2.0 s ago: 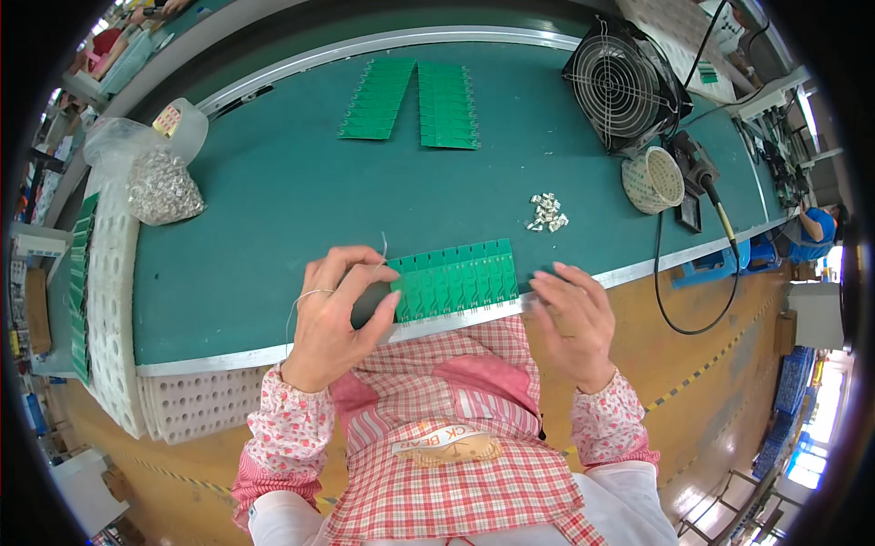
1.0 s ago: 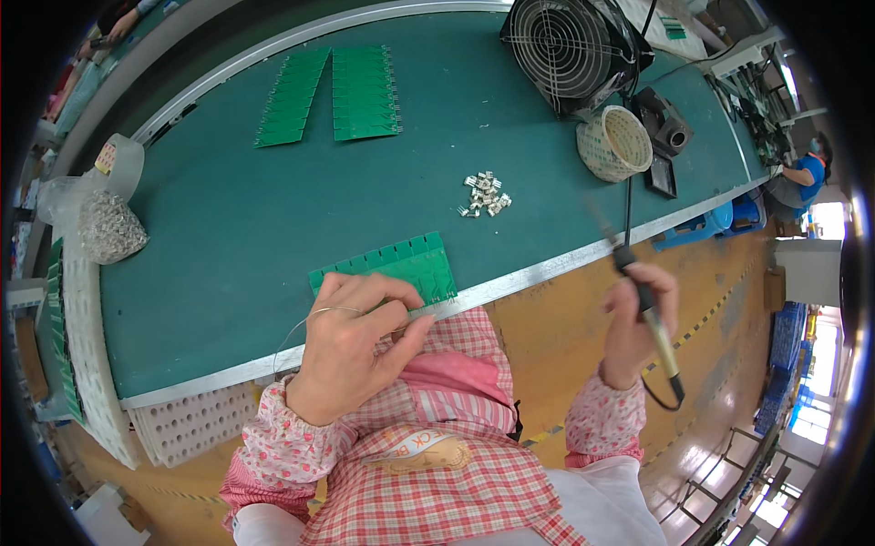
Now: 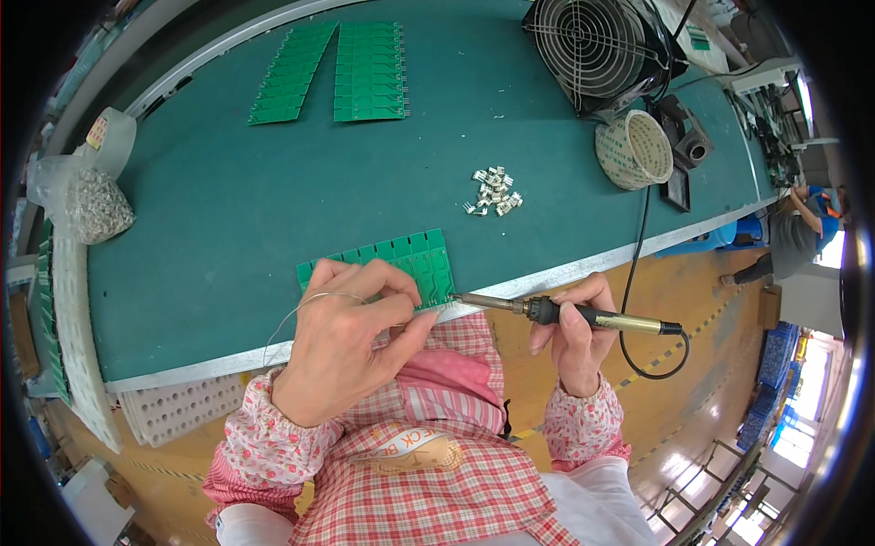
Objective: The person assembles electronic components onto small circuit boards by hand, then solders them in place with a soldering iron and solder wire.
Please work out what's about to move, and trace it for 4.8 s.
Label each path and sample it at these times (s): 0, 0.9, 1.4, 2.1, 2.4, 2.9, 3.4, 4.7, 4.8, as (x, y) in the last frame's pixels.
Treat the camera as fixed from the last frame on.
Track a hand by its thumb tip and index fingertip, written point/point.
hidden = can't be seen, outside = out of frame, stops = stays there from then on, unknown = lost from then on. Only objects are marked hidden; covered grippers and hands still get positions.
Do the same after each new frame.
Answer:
soldering iron: (565, 313) (561, 317) (558, 323) (547, 322) (545, 322) (676, 292) (715, 188) (710, 175) (710, 175)
solder wire: (355, 299) (360, 289) (344, 307) (349, 298) (350, 294) (327, 314) (284, 287) hidden hidden
green circuit board panel: (699, 38) (699, 38) (699, 38) (699, 38) (699, 38) (699, 38) (699, 38) (699, 38) (657, 21)
left hand: (421, 322)/(398, 330) (421, 315)/(400, 320) (410, 326)/(392, 333) (414, 324)/(390, 333) (414, 319)/(389, 328) (366, 307)/(344, 321) (291, 282)/(283, 314) (290, 293)/(285, 292) (291, 296)/(286, 291)
right hand: (565, 309)/(563, 298) (562, 311)/(564, 303) (560, 315)/(565, 307) (550, 315)/(554, 305) (549, 314)/(554, 305) (684, 284)/(674, 281) (713, 176)/(707, 169) (615, 36)/(603, 16) (624, 28)/(636, 8)

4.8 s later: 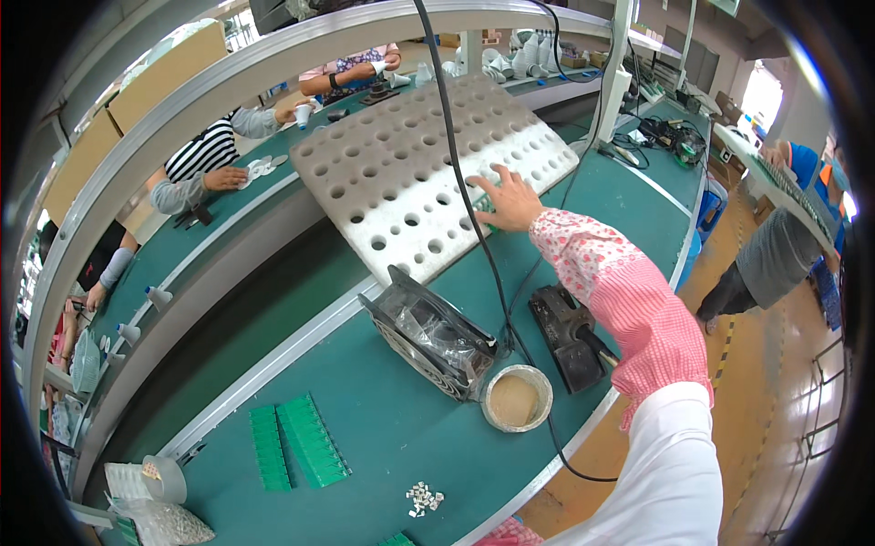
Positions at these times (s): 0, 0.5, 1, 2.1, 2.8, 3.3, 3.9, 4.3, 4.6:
solder wire: hidden hidden outside outside outside outside (255, 545) outside outside
green circuit board panel: (485, 205) (515, 181) (596, 170) (234, 543) stops
right hand: (474, 216)/(473, 180) (508, 191)/(517, 170) (629, 158)/(616, 121) (587, 471)/(586, 438) (661, 363)/(645, 349) (623, 487)/(622, 465) (693, 427)/(699, 381) (342, 315)/(330, 312) outside

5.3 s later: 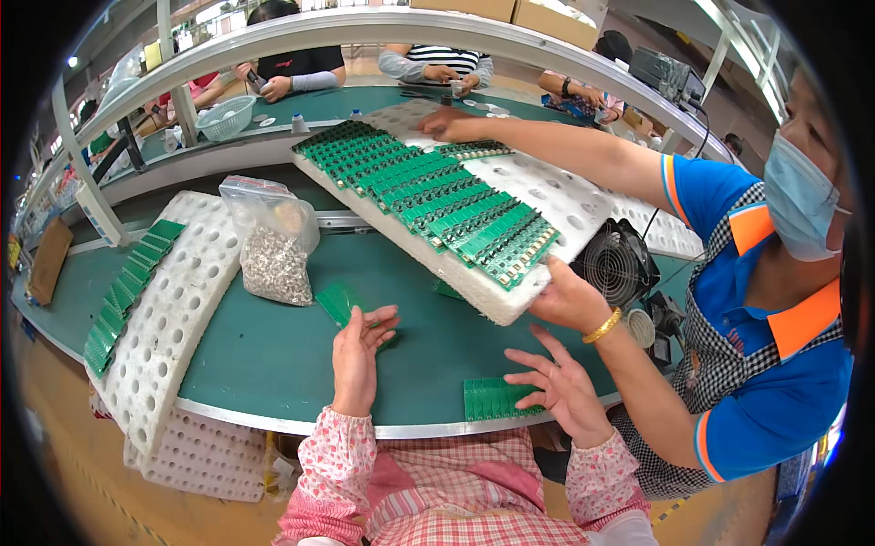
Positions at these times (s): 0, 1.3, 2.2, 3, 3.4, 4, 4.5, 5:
solder wire: (350, 311) hidden hidden hidden hidden hidden hidden (424, 345)
foam tray of circuit boards: (444, 198) (430, 157) (424, 148) (436, 151) (438, 156) (436, 161) (441, 166) (448, 181)
roll of clear tape: (294, 225) (294, 225) (294, 225) (328, 203) (406, 228) (409, 226) (411, 234) (411, 234)
left hand: (354, 308)/(387, 311) (339, 216)/(340, 214) (344, 200)/(344, 201) (337, 233)/(332, 210) (428, 259)/(424, 243) (436, 244)/(429, 225) (395, 250)/(386, 240) (431, 351)/(430, 361)
right hand: (547, 373)/(537, 329) (509, 233)/(510, 232) (498, 203)/(499, 203) (512, 195)/(502, 200) (515, 198)/(508, 202) (518, 206)/(510, 213) (520, 220)/(509, 227) (645, 354)/(642, 345)

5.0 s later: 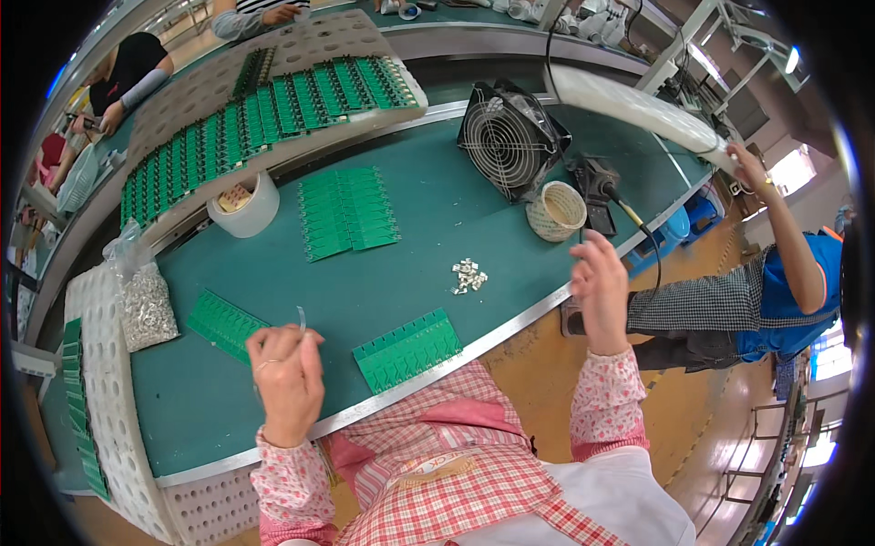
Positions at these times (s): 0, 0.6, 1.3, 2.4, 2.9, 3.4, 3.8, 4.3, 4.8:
soldering iron: (622, 203) (622, 203) (622, 203) (622, 203) (622, 203) (635, 205) (574, 326) (527, 376) (518, 367)
solder wire: (298, 333) (331, 372) (329, 368) (318, 384) (361, 362) (338, 382) (367, 403) (377, 403) (377, 398)
left hand: (306, 339)/(314, 346) (353, 361)/(357, 370) (393, 392)/(365, 337) (365, 374)/(357, 352) (416, 367)/(402, 330) (379, 368)/(380, 361) (396, 388)/(389, 397) (423, 395)/(408, 406) (428, 390)/(412, 400)
right hand: (592, 246)/(585, 232) (628, 211)/(617, 208) (437, 369)/(430, 309) (519, 306)/(532, 273) (654, 212)/(633, 206) (655, 204)/(640, 197) (579, 327)/(581, 311) (515, 376)/(530, 361) (511, 365)/(524, 355)

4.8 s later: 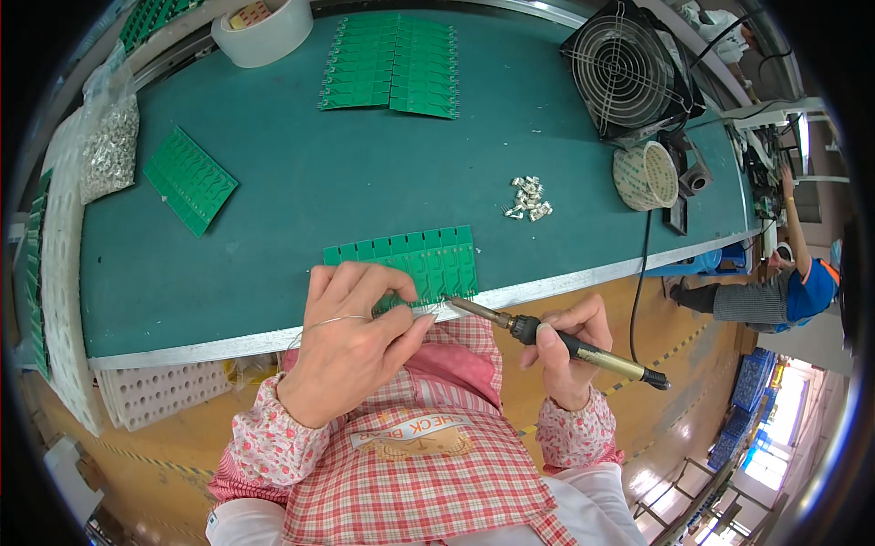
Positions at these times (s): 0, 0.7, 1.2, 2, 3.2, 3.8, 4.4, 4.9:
soldering iron: (552, 339) (546, 353) (548, 350) (534, 352) (521, 349) (519, 352) (522, 355) (503, 348)
solder wire: (349, 318) (354, 316) (336, 327) (349, 319) (331, 324) (333, 323) (327, 328) (320, 329)
left hand: (421, 325)/(396, 333) (420, 320)/(398, 331) (401, 329)/(378, 342) (410, 319)/(394, 326) (388, 327)/(372, 335) (390, 324)/(375, 332) (384, 324)/(370, 330) (374, 329)/(357, 335)
right hand: (540, 329)/(557, 321) (525, 342)/(548, 334) (536, 343)/(555, 329) (516, 345)/(536, 332) (509, 343)/(531, 329) (504, 346)/(528, 332) (509, 350)/(531, 338) (487, 344)/(508, 333)

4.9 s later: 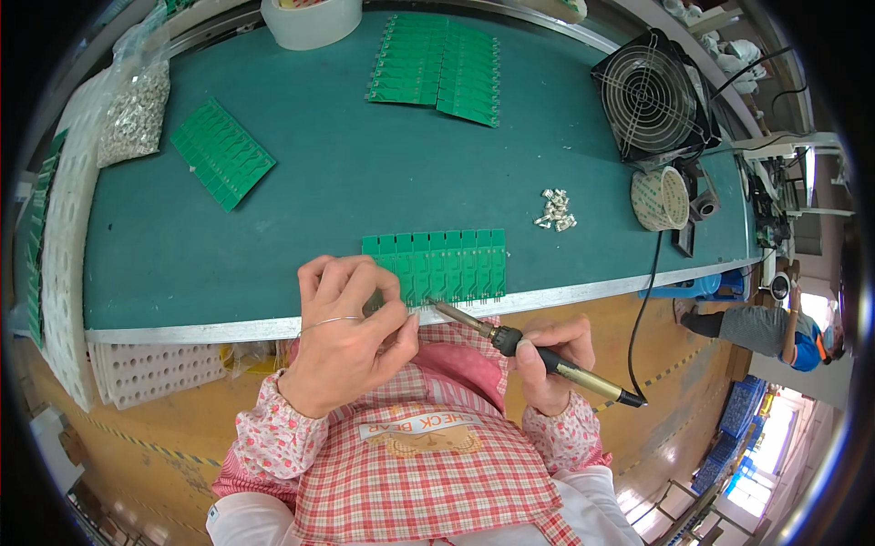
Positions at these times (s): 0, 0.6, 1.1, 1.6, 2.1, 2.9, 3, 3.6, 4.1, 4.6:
soldering iron: (530, 351) (501, 363) (457, 344) (545, 341) (526, 355) (518, 363) (517, 362) (511, 351) stops
solder wire: (349, 318) (332, 309) (330, 351) (311, 327) stops
left hand: (402, 323)/(387, 327) (382, 317)/(374, 309) (397, 353)/(384, 350) (366, 333)/(345, 339) (375, 334)/(350, 351) (380, 334)/(356, 348) (376, 335)/(353, 348) (370, 338)/(347, 351) (372, 333)/(349, 346) (375, 334)/(355, 342)
right hand: (509, 347)/(529, 338) (481, 356)/(501, 352) (452, 363)/(441, 356) (521, 340)/(560, 322) (509, 352)/(532, 336) (501, 359)/(526, 342) (501, 361)/(525, 344) (495, 350)/(513, 334) (492, 350)/(512, 338) (491, 352)/(513, 342)

